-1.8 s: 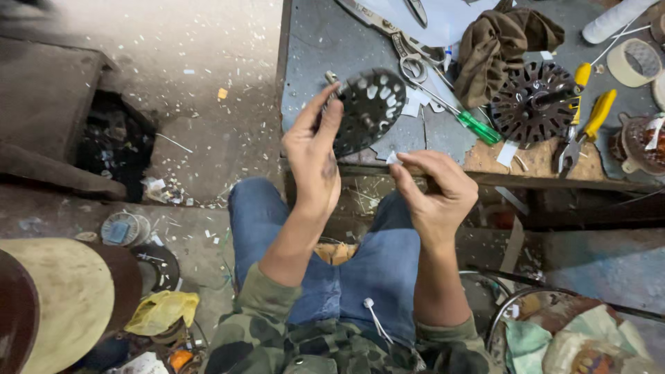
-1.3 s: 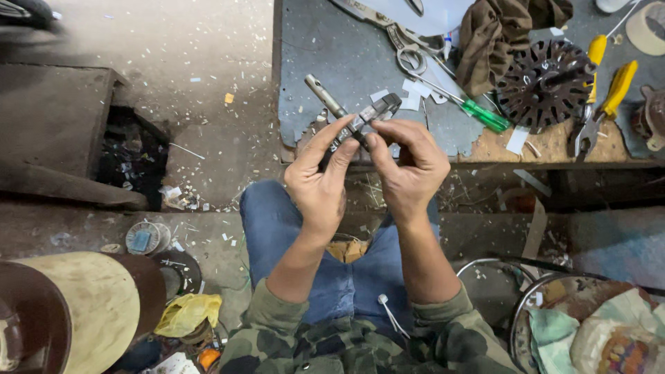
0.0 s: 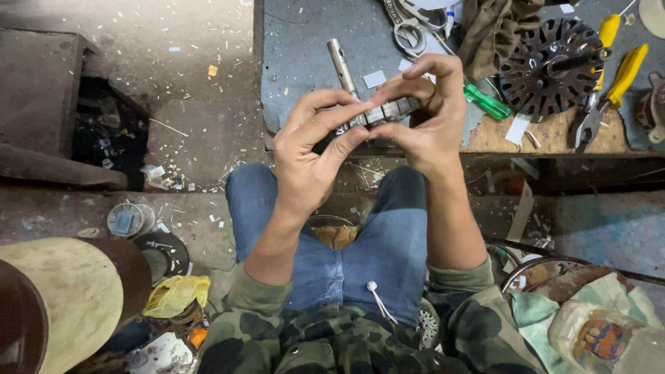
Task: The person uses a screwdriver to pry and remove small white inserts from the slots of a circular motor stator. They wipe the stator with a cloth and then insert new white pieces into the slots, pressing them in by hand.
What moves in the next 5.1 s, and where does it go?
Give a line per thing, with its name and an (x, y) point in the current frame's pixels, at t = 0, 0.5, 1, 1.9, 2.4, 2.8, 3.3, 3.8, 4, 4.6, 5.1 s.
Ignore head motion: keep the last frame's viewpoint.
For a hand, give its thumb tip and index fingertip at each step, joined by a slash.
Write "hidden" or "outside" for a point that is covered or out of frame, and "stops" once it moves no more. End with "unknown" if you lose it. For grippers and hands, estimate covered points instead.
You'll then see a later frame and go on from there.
black slotted motor stator with metal shaft and white inserts: (371, 117) (367, 108) (359, 88) (351, 87) (346, 94) (346, 94) (346, 94) (346, 94) (346, 94) (346, 94) (359, 105)
small white insulation piece: (371, 117) (362, 102) hidden hidden hidden hidden hidden hidden hidden hidden hidden
small white insulation piece: hidden hidden hidden hidden hidden (389, 142) (374, 166) (372, 174) (365, 183) (394, 146) (368, 116)
left hand: (366, 132)/(362, 105) (358, 116)/(355, 93) (339, 64)/(341, 47) (352, 70)/(334, 47) (318, 116)/(288, 91) (345, 165)/(343, 153) (367, 173)/(365, 163) (371, 182)/(368, 181) (362, 186)/(357, 183) (304, 96)/(292, 66) (344, 118)/(339, 94)
right hand: (365, 132)/(412, 76) (361, 121)/(405, 67) (359, 94)/(383, 30) (406, 88)/(406, 77) (394, 101)/(399, 87) (390, 157)/(396, 137) (379, 176)/(382, 161) (384, 179)/(377, 167) (379, 190)/(372, 178) (400, 153)/(408, 140) (374, 125)/(380, 108)

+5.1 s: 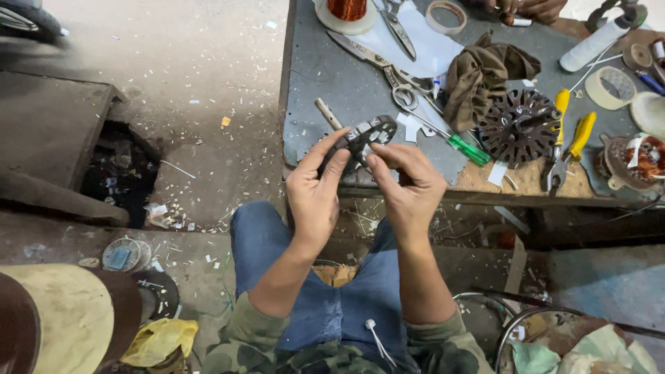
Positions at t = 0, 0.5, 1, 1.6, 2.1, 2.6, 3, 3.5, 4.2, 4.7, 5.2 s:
black slotted motor stator with metal shaft and white inserts: (359, 142) (365, 147) (380, 153) (375, 137) (350, 129) (356, 127) (355, 124) (347, 127) stops
small white insulation piece: (367, 152) (368, 148) (378, 152) (371, 124) hidden hidden hidden hidden hidden hidden hidden
small white insulation piece: (412, 133) (412, 133) (412, 133) (412, 133) (412, 133) (410, 126) (408, 129) (418, 141) (358, 200) (348, 208) (364, 205)
left hand: (347, 151)/(344, 132) (363, 162)/(354, 136) (369, 165)/(374, 142) (362, 146)/(364, 125) (336, 107)/(339, 92) (354, 107)/(343, 88) (361, 106)/(343, 86) (350, 117)/(319, 86) (351, 202)/(351, 192) (344, 208)/(342, 207) (355, 201)/(356, 194)
right hand: (372, 160)/(378, 146) (373, 154)/(381, 148) (373, 174)/(422, 86) (366, 150)/(401, 105) (431, 124)/(432, 113) (400, 135)/(416, 121) (395, 136)/(418, 122) (414, 146)/(425, 134) (368, 206)/(364, 191) (356, 210)/(353, 197) (371, 208)/(374, 197)

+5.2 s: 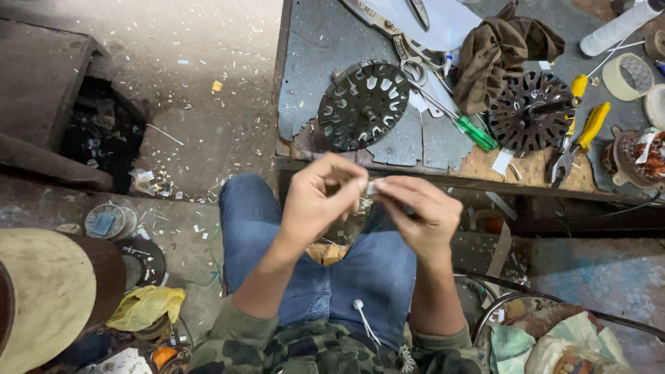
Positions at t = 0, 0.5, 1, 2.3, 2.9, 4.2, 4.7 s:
black slotted motor stator with metal shaft and white inserts: (364, 106) (360, 104) (372, 110) (391, 119) (385, 106) (365, 93) (366, 94)
small white insulation piece: (370, 188) (399, 161) (378, 117) (387, 118) (383, 100) hidden hidden
small white insulation piece: hidden hidden hidden (387, 97) (387, 97) (387, 97) (420, 94)
left hand: (361, 183)/(362, 176) (334, 97)/(337, 78) (368, 124)/(362, 99) (380, 131)/(386, 106) (379, 111)/(382, 89) (363, 72)/(355, 43) (364, 73)/(353, 48)
right hand: (377, 191)/(382, 181) (403, 167)/(413, 158) (382, 125)/(389, 113) (384, 132)/(425, 77) (383, 118)/(421, 73) (417, 104)/(418, 93) (417, 116)/(420, 105)

